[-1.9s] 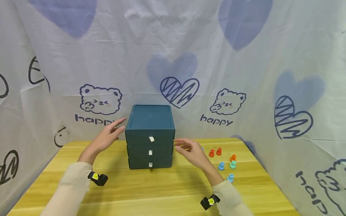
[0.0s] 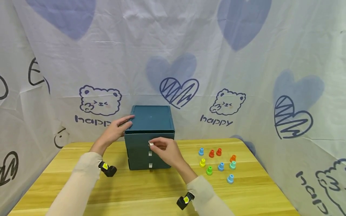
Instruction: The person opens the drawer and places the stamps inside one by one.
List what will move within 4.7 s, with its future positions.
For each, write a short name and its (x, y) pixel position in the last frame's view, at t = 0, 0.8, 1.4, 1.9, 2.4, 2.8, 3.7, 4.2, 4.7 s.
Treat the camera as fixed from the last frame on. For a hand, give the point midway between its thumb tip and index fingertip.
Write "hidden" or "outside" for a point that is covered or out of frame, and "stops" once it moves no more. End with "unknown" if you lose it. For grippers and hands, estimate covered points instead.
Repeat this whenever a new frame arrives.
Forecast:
teal top drawer with white pull tab: (149, 140) (149, 145) (148, 148) (149, 149) (149, 150) (149, 152) (147, 156) stops
right hand: (150, 143) (149, 151) (149, 156) (149, 159) (148, 160) (149, 165) (150, 171) (172, 164) (189, 158)

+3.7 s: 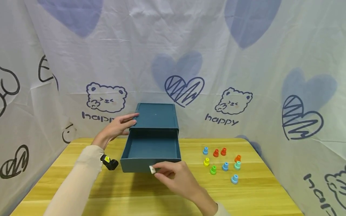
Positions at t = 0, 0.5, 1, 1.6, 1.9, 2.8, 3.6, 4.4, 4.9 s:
right hand: (154, 169) (176, 162) (193, 157) (204, 156) (207, 157) (211, 161) (211, 164) stops

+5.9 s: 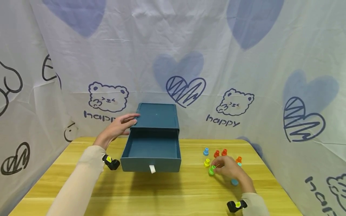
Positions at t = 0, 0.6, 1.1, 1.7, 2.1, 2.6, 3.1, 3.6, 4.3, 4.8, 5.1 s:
green stamp: (212, 170) (210, 168) (205, 160) (199, 151) (196, 146) (192, 140) (187, 134) (179, 131) (169, 134) (162, 135) (157, 136)
right hand: (209, 166) (207, 162) (201, 155) (196, 147) (193, 143) (190, 137) (185, 130) (177, 128) (167, 131) (160, 132) (156, 132)

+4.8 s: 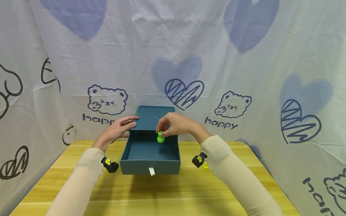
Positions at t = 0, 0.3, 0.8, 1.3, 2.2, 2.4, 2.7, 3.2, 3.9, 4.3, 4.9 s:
green stamp: (161, 137) (156, 138) (151, 139) (146, 142) (146, 153) stops
right hand: (159, 134) (155, 134) (149, 135) (146, 138) (147, 136) (150, 134) (160, 129) (180, 133) (200, 152) (206, 157) (204, 162)

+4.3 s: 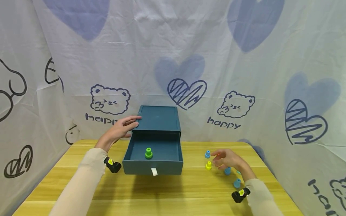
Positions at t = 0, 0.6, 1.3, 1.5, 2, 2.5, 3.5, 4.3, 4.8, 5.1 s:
yellow stamp: (209, 166) (209, 166) (207, 166) (207, 165) (205, 161) (203, 153) (194, 140) (179, 139) (172, 140) (167, 143)
right hand: (209, 157) (206, 162) (204, 162) (203, 161) (201, 157) (199, 151) (190, 138) (177, 137) (170, 139) (166, 142)

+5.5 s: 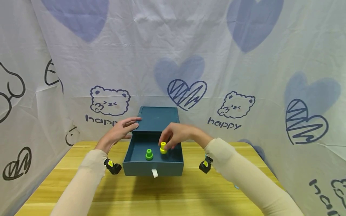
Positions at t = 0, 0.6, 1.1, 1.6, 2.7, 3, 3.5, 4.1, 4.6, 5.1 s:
right hand: (162, 145) (160, 149) (161, 149) (165, 143) (196, 142) (204, 146) (218, 155) (225, 164) (224, 166) (222, 166)

